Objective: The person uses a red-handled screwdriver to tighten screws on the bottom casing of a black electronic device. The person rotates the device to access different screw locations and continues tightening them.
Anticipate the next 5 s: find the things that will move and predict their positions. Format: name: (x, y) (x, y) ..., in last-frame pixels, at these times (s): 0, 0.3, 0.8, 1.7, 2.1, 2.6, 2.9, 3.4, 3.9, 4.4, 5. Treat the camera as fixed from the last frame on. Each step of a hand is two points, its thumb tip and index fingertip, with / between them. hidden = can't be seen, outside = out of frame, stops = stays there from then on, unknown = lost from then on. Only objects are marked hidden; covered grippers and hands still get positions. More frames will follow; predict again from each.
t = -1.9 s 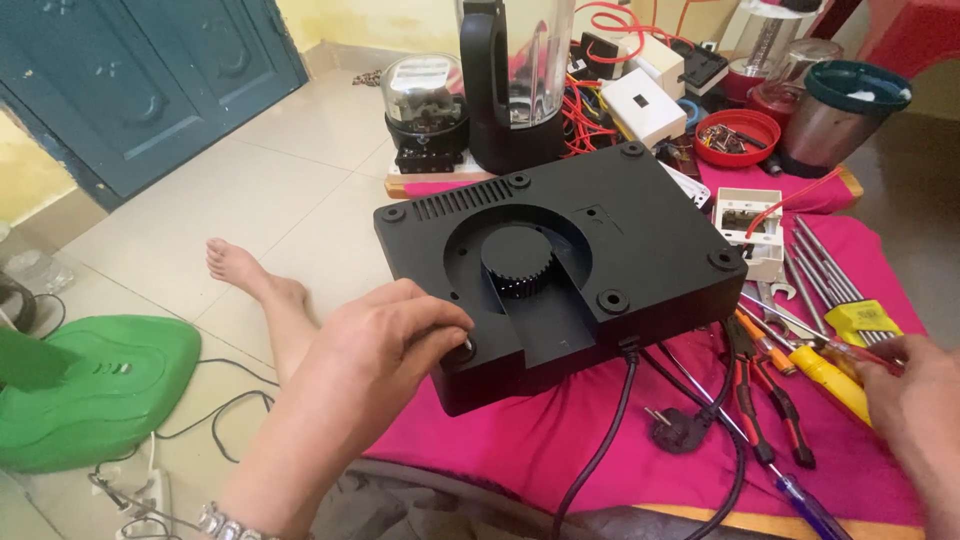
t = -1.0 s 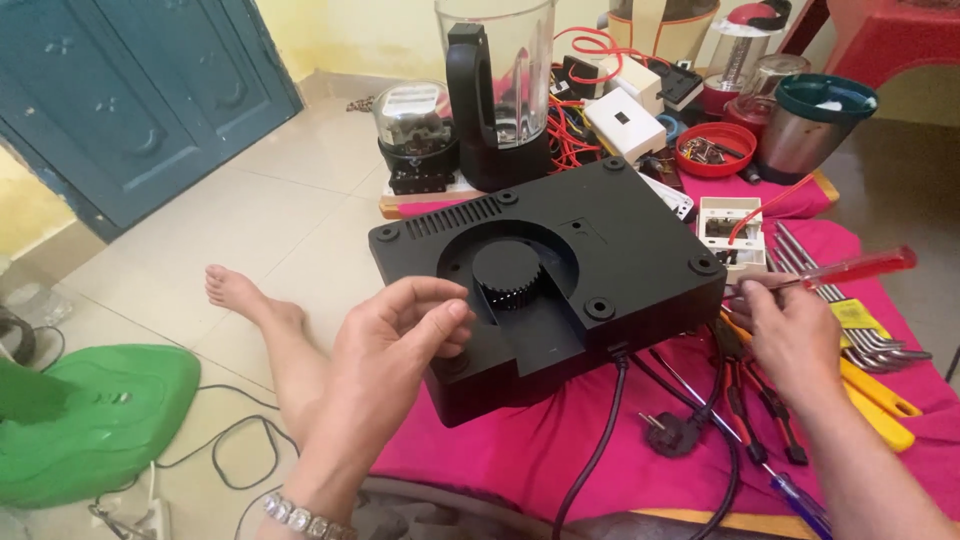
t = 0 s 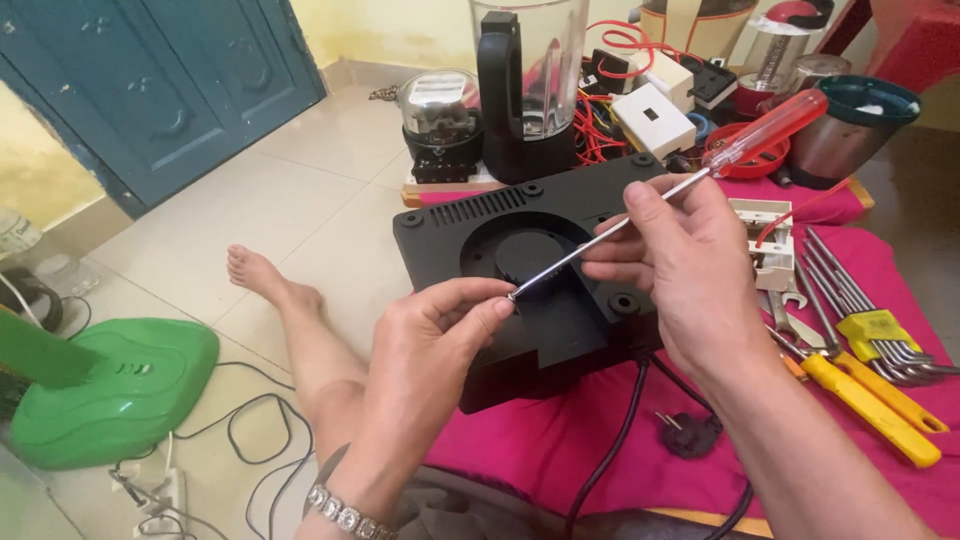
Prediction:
red-handled screwdriver: (705, 171) (680, 143) (530, 131) (515, 172) (511, 186) (503, 188) (499, 184) (477, 173) (484, 185) (480, 187) (481, 197)
small silver screw: (510, 299) (502, 303) (480, 330) (474, 344) hidden hidden hidden hidden hidden hidden hidden
left hand: (503, 309)/(513, 295) (492, 313)/(502, 302) (486, 342)/(486, 332) (441, 330)/(450, 316) (444, 328)/(452, 316) (452, 331)/(460, 318) (454, 328)/(466, 315) (474, 330)/(485, 316) (484, 333)/(493, 313) (481, 330)/(493, 319) (483, 334)/(499, 332)
right hand: (641, 192)/(640, 193) (611, 189)/(612, 172) (504, 210)/(500, 168) (492, 244)/(487, 210) (489, 259)/(481, 224) (486, 258)/(472, 225) (478, 259)/(476, 232) (479, 263)/(455, 238) (476, 280)/(477, 287) (476, 290)/(478, 293) (478, 287)/(464, 290)

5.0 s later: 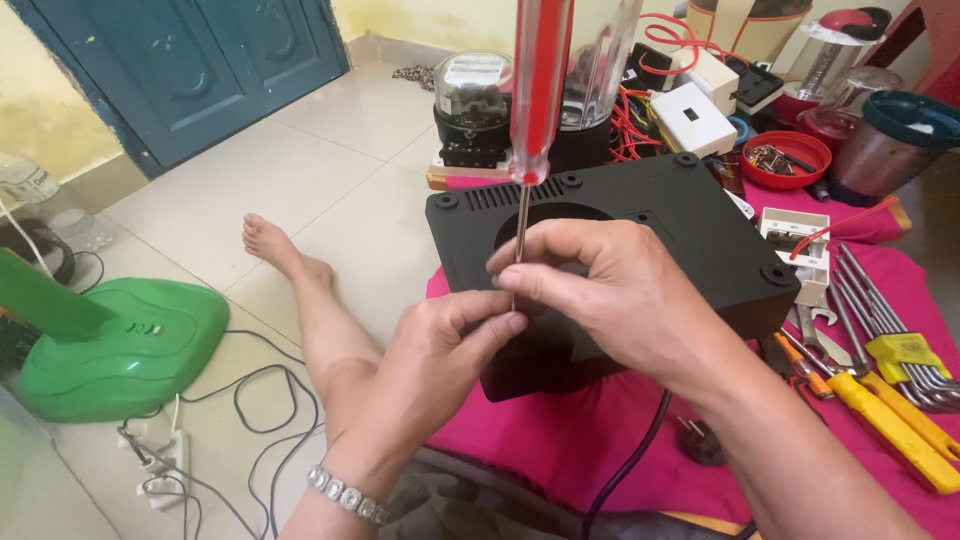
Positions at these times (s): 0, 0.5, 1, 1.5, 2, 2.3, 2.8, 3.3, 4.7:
red-handled screwdriver: (526, 183) (524, 178) (522, 177) (556, 178) (524, 167) (530, 170) (528, 176) (528, 157) (547, 159)
left hand: (514, 325)/(529, 324) (511, 325)/(528, 308) (510, 324)/(530, 282) (516, 322)/(543, 286) (509, 316)/(533, 289) (510, 316)/(537, 289) (516, 311)/(529, 300) (517, 307)/(533, 296) (536, 282)/(554, 263)
right hand: (518, 277)/(501, 278) (514, 275)/(506, 275) (673, 178)/(565, 162) (638, 176)/(546, 156) (575, 196)/(513, 178) (575, 140)/(496, 106) (496, 199)/(491, 109) (518, 175)/(476, 134) (531, 176)/(515, 98)

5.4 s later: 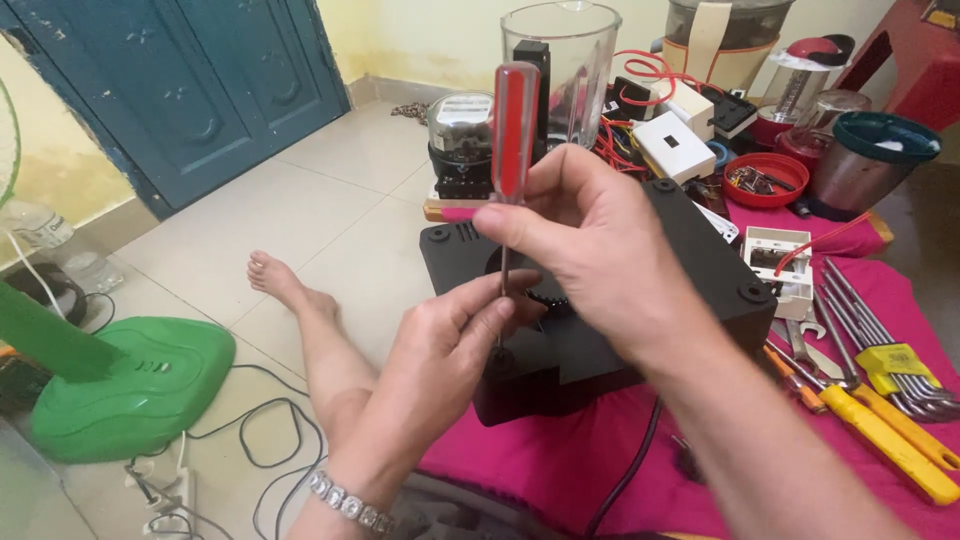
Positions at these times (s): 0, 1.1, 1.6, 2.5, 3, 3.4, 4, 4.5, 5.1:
red-handled screwdriver: (507, 202) (498, 212) (502, 205) (893, 166) (797, 327) stops
small silver screw: hidden hidden hidden hidden hidden hidden (710, 207) (535, 244) (440, 231)
left hand: (503, 310)/(536, 281) (512, 313)/(537, 294) (521, 327)/(539, 286) (506, 386)/(497, 362) (533, 360)/(529, 324) (573, 316)/(585, 279) (602, 269)/(605, 247) (515, 244)/(525, 240) (428, 229)/(430, 227)
right hand: (493, 220)/(505, 204) (489, 233)/(496, 220) (485, 221)/(467, 215) (865, 154)/(846, 174) (803, 341)/(807, 322) (732, 371)/(756, 368) (711, 231)/(727, 212) (554, 261)/(545, 243) (812, 291)/(815, 278)

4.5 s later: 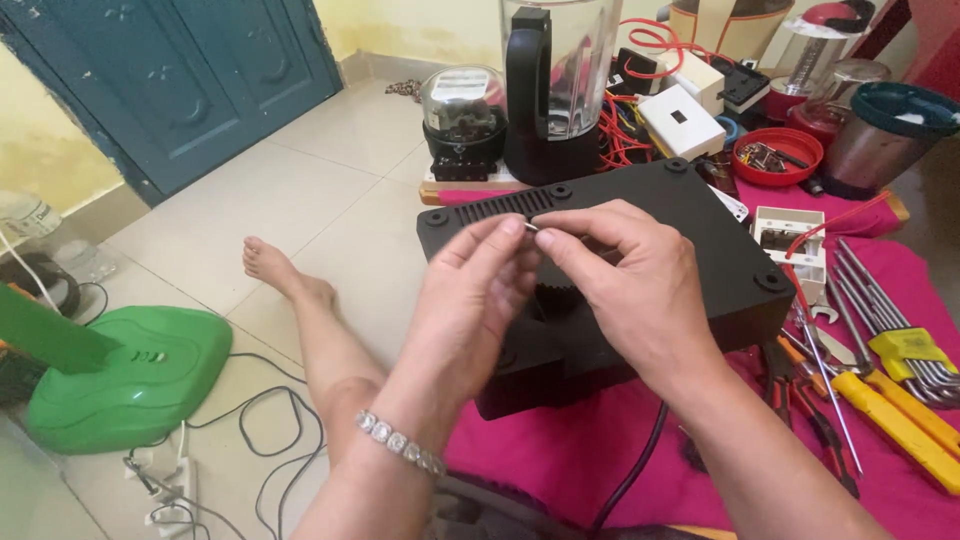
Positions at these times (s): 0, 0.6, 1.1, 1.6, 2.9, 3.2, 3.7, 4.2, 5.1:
red-handled screwdriver: (799, 309) (799, 309) (808, 319) (855, 311) (460, 77) (445, 72) (445, 72) (436, 68) (395, 89)
small silver screw: (531, 226) (433, 214) (438, 217) (435, 220) (430, 214) (426, 210) (425, 203) (426, 196) hidden
left hand: (510, 227)/(520, 221) (420, 212)/(422, 210) (422, 220)/(423, 215) (421, 220)/(425, 216) (417, 227)/(422, 212) (417, 227)/(425, 212) (414, 228)/(421, 212) (423, 217)/(424, 201) (428, 214)/(430, 199)
right hand: (550, 244)/(541, 225) (822, 270)/(826, 257) (788, 324)/(833, 328) (850, 319)/(855, 322) (449, 116)/(451, 104) (439, 112)/(433, 95) (437, 114)/(427, 79) (421, 110)/(432, 111) (395, 96)/(378, 83)

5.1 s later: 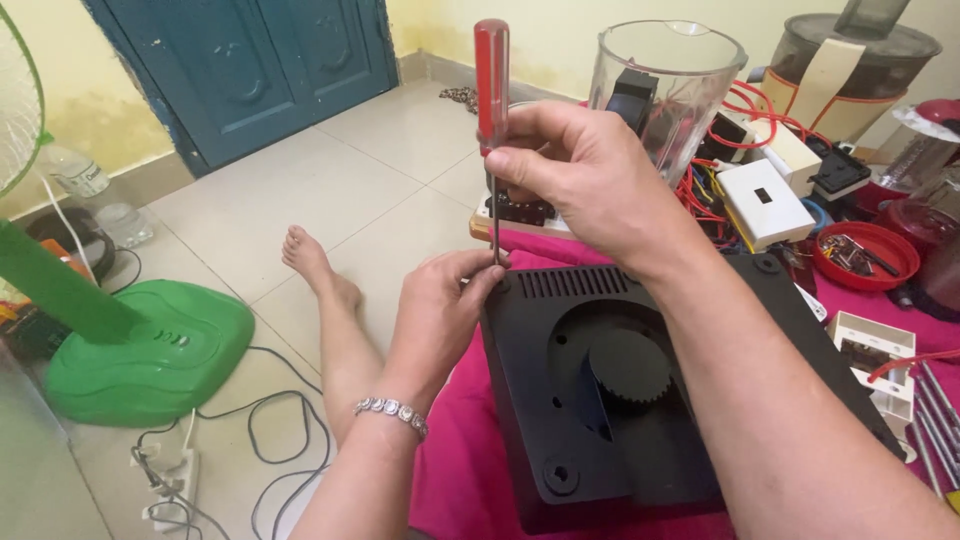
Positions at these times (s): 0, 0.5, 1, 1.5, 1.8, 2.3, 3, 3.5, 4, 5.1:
red-handled screwdriver: (492, 150) (508, 144) (525, 157) (519, 139) (528, 153) (524, 163) (522, 154) (546, 167) (522, 173) (512, 169)
left hand: (495, 277)/(499, 259) (510, 280)/(507, 262) (503, 275)/(503, 262) (506, 263)/(511, 249) (506, 269)/(515, 250) (509, 271)/(514, 255) (515, 263)/(515, 239) (514, 264)/(523, 254) (510, 267)/(527, 255) (510, 265)/(526, 243)
right hand: (498, 165)/(480, 146) (502, 154)/(494, 128) (497, 156)/(488, 140) (505, 150)/(502, 119) (519, 170)/(491, 103) (514, 183)/(489, 149) (508, 162)/(515, 152) (526, 178)/(525, 169) (508, 183)/(501, 163) (497, 184)/(492, 158)

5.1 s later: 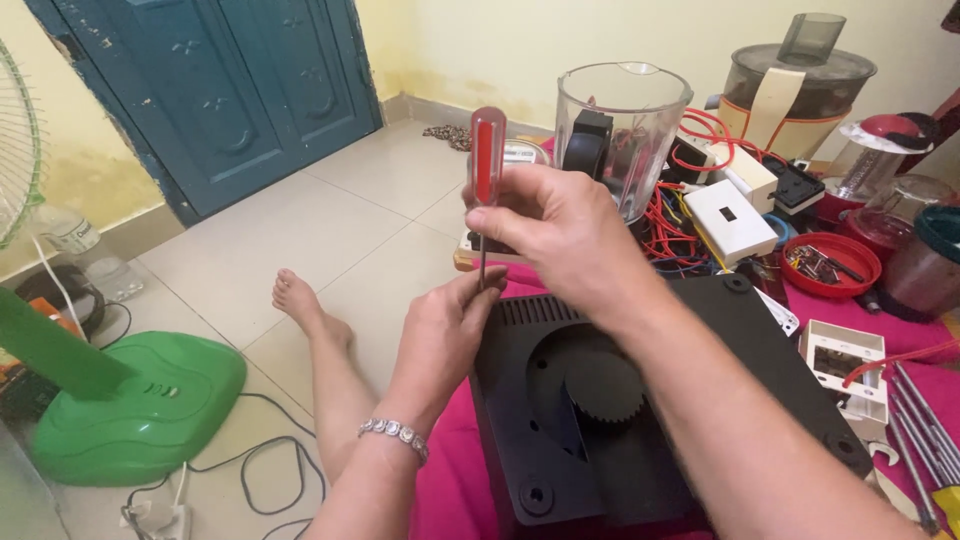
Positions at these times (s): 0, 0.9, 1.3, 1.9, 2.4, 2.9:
red-handled screwdriver: (485, 207) (502, 198) (510, 199) (809, 222) (864, 428) (864, 428)
left hand: (492, 294)/(506, 273) (506, 311)/(505, 269) (500, 324)/(480, 289) (486, 321)/(478, 292) (491, 308)/(478, 301) (503, 296)/(498, 281)
right hand: (471, 222)/(465, 198) (476, 203)/(493, 190) (479, 202)/(492, 190) (789, 230)/(811, 247) (842, 411)/(832, 456) (845, 420)/(812, 429)

